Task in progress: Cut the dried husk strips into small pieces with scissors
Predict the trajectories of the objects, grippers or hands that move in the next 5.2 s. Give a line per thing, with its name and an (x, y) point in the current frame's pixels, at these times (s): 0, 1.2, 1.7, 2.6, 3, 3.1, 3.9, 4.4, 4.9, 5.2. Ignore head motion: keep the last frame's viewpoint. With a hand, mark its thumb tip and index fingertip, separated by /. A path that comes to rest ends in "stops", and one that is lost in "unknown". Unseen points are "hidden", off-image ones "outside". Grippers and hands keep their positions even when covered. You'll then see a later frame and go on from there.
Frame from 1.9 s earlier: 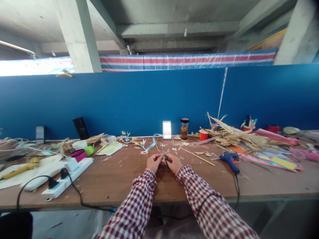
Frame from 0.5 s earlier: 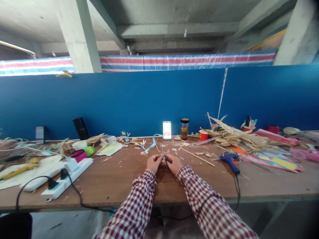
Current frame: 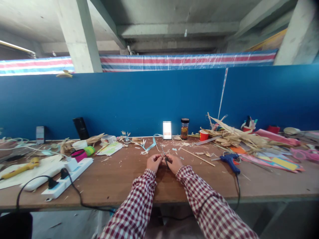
left hand: (163, 157)/(162, 156) (163, 157)/(162, 156) (163, 157)/(162, 156) (162, 156)/(161, 154) (162, 156)/(160, 155) (162, 156)/(159, 155) (164, 157)/(162, 155) (158, 153)/(157, 153) (158, 154)/(155, 155) (162, 157)/(160, 154)

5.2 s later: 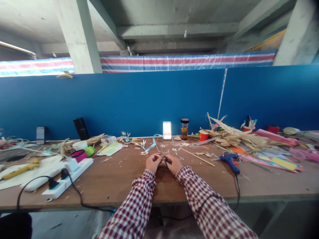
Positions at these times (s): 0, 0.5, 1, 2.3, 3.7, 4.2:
right hand: (163, 162)/(162, 157) (164, 162)/(162, 157) (164, 161)/(163, 155) (162, 163)/(162, 160) (162, 166)/(160, 163) (161, 166)/(161, 164)

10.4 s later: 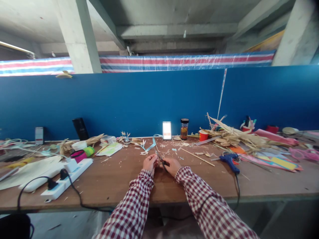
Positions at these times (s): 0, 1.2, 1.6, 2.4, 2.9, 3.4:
black-handled scissors: (162, 161) (166, 159) (166, 160) (166, 159) (171, 156) (170, 156)
small dried husk piece: (157, 155) (156, 154) (156, 155) (141, 155) (149, 153) (144, 152)
left hand: (158, 155)/(157, 155) (157, 154)/(156, 155) (158, 155)/(156, 154) (144, 157)/(143, 155) (152, 152)/(151, 150) (142, 153)/(144, 150)
right hand: (161, 166)/(161, 165) (163, 161)/(163, 159) (164, 161)/(163, 159) (165, 160)/(165, 158) (168, 157)/(168, 154) (167, 156)/(167, 156)

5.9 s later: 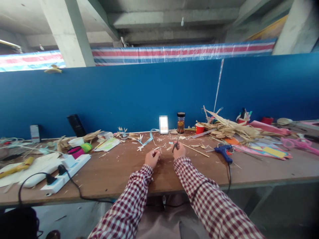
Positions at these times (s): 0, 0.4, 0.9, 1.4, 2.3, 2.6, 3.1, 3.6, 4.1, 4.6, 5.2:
black-handled scissors: (176, 145) (165, 148) (165, 148) (165, 148) (165, 141) (168, 138) (162, 142) stops
thin dried husk strip: (158, 149) (160, 153) (161, 155) (160, 151) (161, 143) (162, 141) (159, 138) stops
left hand: (160, 151)/(161, 153) (163, 153)/(163, 150) (163, 154)/(163, 153) (163, 154)/(163, 154) (163, 145)/(163, 147) (162, 141)/(163, 143) (159, 136)/(159, 139) stops
right hand: (171, 143)/(172, 141) (164, 151)/(163, 145) (163, 151)/(163, 145) (162, 148)/(162, 146) (161, 142)/(163, 140) (164, 139)/(165, 137) (162, 146)/(162, 141) (162, 144)/(161, 142) (161, 146)/(161, 144) (161, 146)/(160, 144) (161, 146)/(158, 142)

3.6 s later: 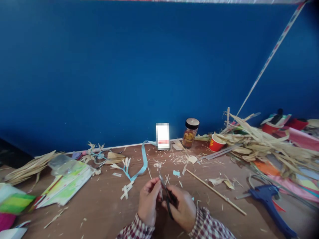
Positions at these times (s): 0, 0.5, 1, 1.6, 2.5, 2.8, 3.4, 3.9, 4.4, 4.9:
black-handled scissors: (166, 194) (165, 194) (165, 195) (165, 195) (165, 197) (166, 198) (165, 195) (165, 196) (165, 196) (176, 188)
left hand: (162, 181)/(161, 181) (160, 181)/(161, 183) (160, 181)/(160, 183) (160, 181)/(161, 186) (159, 181)/(160, 187) (159, 181)/(160, 187) (159, 181)/(159, 183) (159, 181)/(160, 185) (159, 181)/(160, 185) (164, 186)/(164, 187)
right hand: (167, 204)/(164, 197) (166, 204)/(164, 196) (165, 205)/(162, 199) (165, 205)/(159, 193) (165, 203)/(158, 192) (165, 203)/(158, 193) (164, 203)/(160, 191) (164, 204)/(161, 195) (165, 203)/(160, 192) (169, 190)/(170, 177)

